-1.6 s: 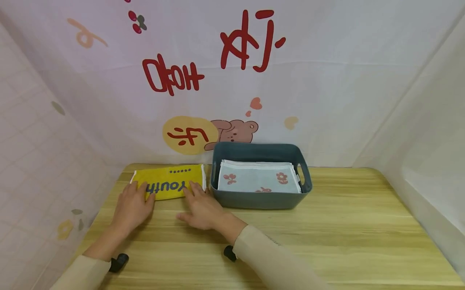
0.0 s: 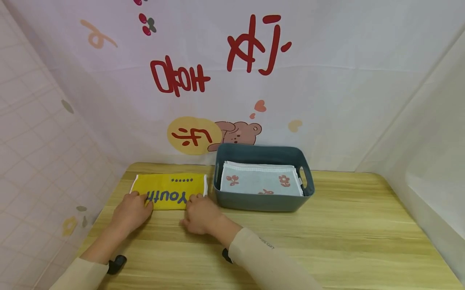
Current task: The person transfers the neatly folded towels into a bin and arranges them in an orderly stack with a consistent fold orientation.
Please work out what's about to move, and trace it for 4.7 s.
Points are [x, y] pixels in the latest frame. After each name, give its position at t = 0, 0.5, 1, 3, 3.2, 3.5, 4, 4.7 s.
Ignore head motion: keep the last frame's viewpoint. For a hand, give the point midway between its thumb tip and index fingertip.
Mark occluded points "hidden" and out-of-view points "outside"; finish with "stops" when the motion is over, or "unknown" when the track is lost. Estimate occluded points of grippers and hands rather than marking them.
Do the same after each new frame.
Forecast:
yellow folded towel with Youth lettering: [169, 191] [167, 198] [165, 207] [159, 225] stops
left hand: [147, 203] [143, 211] [138, 220] [128, 213] unknown
right hand: [185, 216] [182, 228] [180, 240] [201, 223] [200, 224] [197, 227] [193, 228] [191, 222]

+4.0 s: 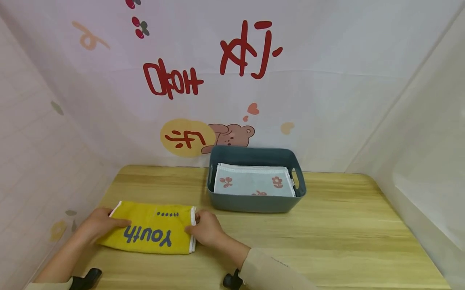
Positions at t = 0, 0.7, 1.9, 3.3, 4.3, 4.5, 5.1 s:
yellow folded towel with Youth lettering: [150, 227] [150, 228] [171, 192] [228, 162] [256, 171] [258, 172] [257, 175]
left hand: [125, 223] [121, 214] [140, 181] [194, 150] [222, 162] [224, 163] [226, 164]
right hand: [187, 230] [184, 224] [211, 186] [266, 156] [290, 163] [291, 164] [290, 167]

